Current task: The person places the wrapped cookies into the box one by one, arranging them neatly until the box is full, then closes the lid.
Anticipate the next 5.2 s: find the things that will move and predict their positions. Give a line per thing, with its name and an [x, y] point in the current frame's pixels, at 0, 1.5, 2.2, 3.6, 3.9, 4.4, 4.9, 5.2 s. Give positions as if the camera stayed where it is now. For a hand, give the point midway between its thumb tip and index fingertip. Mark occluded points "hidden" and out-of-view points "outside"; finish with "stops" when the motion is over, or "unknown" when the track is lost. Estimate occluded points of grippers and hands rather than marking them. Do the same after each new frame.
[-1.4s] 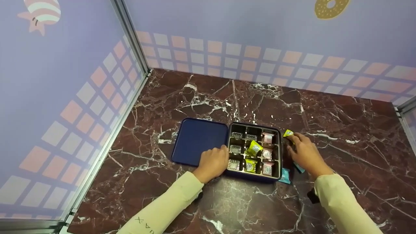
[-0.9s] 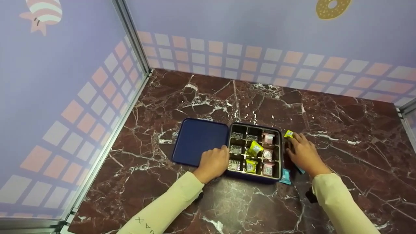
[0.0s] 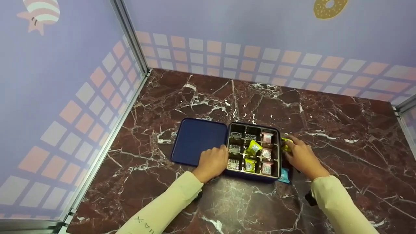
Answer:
yellow wrapped cookie: [286, 144] [286, 153] [287, 152] [289, 141] [286, 141] [280, 139] [272, 138] [268, 138]
right hand: [282, 144] [284, 151] [284, 148] [285, 138] [283, 137] [277, 135] [270, 134] [265, 134]

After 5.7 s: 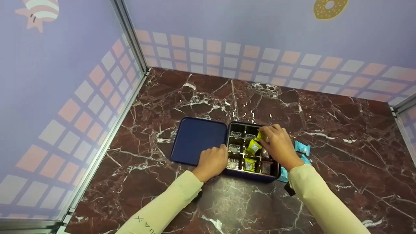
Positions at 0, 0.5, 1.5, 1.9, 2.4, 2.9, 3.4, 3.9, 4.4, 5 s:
yellow wrapped cookie: [260, 136] [251, 134] stops
right hand: [256, 133] [253, 129] [261, 133] [271, 135] [280, 138] [290, 144] [296, 156] stops

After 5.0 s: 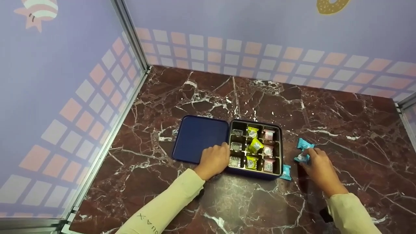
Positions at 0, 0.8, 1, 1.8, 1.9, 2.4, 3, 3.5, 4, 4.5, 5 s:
blue wrapped cookie: [302, 158] [299, 150] [296, 149] [274, 148] [271, 149] [260, 150] [249, 153] [242, 156] [239, 158] [235, 159] [236, 160]
right hand: [300, 157] [296, 149] [293, 148] [271, 147] [267, 148] [256, 150] [245, 152] [238, 157] [236, 158] [233, 157] [237, 155]

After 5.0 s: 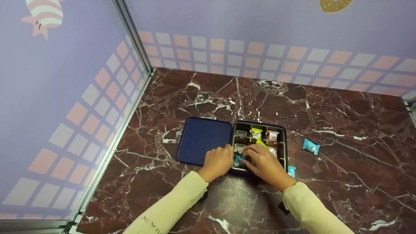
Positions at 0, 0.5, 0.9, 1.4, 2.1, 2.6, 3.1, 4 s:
right hand: [241, 156] [255, 152] [262, 150] [272, 150] [287, 156] [287, 166] [286, 170] [287, 169]

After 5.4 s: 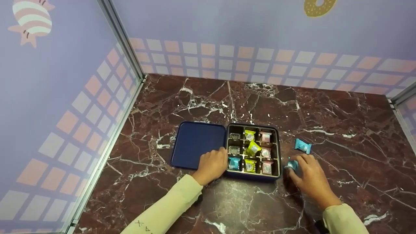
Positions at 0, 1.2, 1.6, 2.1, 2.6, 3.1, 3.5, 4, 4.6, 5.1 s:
blue wrapped cookie: [292, 166] [285, 158] [279, 156] [266, 152] [256, 150] [248, 149] [243, 149] [238, 148] [235, 148] [234, 150]
right hand: [288, 162] [280, 155] [275, 153] [262, 150] [252, 148] [243, 147] [240, 147] [234, 146] [233, 145] [236, 144]

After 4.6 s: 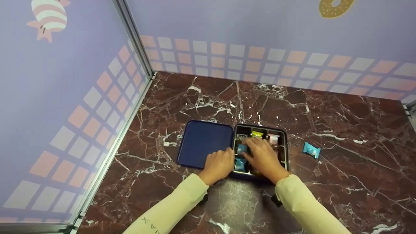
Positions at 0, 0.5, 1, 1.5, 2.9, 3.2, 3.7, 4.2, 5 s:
right hand: [240, 146] [243, 145] [251, 146] [261, 145] [297, 143] [300, 145] [300, 146] [301, 151] [309, 151]

